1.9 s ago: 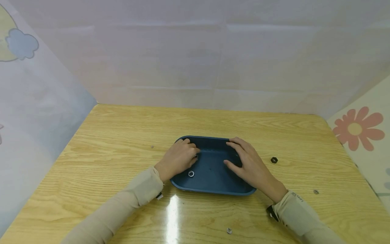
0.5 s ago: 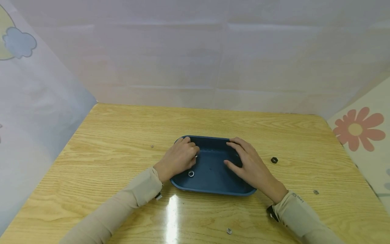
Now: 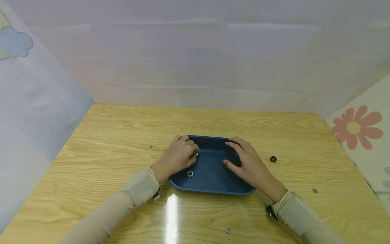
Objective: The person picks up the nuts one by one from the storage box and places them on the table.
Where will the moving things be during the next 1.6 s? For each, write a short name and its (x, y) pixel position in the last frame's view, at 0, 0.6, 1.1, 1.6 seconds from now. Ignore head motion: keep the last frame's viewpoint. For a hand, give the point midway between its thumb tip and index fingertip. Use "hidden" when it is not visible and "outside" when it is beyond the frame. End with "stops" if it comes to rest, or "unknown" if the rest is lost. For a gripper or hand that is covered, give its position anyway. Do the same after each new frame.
small silver nut: (196, 153) (193, 145) (188, 139) (183, 135)
left hand: (201, 154) (199, 146) (193, 140) (188, 135)

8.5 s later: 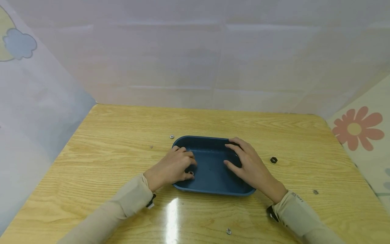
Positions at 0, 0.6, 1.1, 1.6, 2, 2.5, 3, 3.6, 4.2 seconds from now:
large silver nut: (191, 174) (191, 174) (192, 170) (192, 166) (190, 163) (181, 158) (168, 153) (159, 157) (151, 162)
left hand: (199, 175) (198, 178) (198, 175) (199, 171) (197, 166) (187, 160) (174, 156) (165, 159) (157, 165)

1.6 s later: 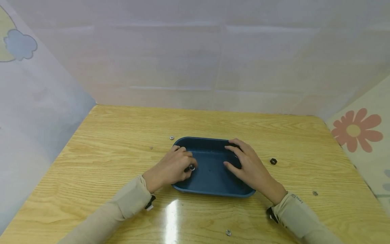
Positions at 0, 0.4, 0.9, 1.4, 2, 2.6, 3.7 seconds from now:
large silver nut: (192, 167) (190, 163) (181, 158) (168, 154) (159, 157) (151, 162) (147, 168)
left hand: (198, 171) (196, 167) (187, 161) (174, 156) (164, 160) (156, 166) (152, 171)

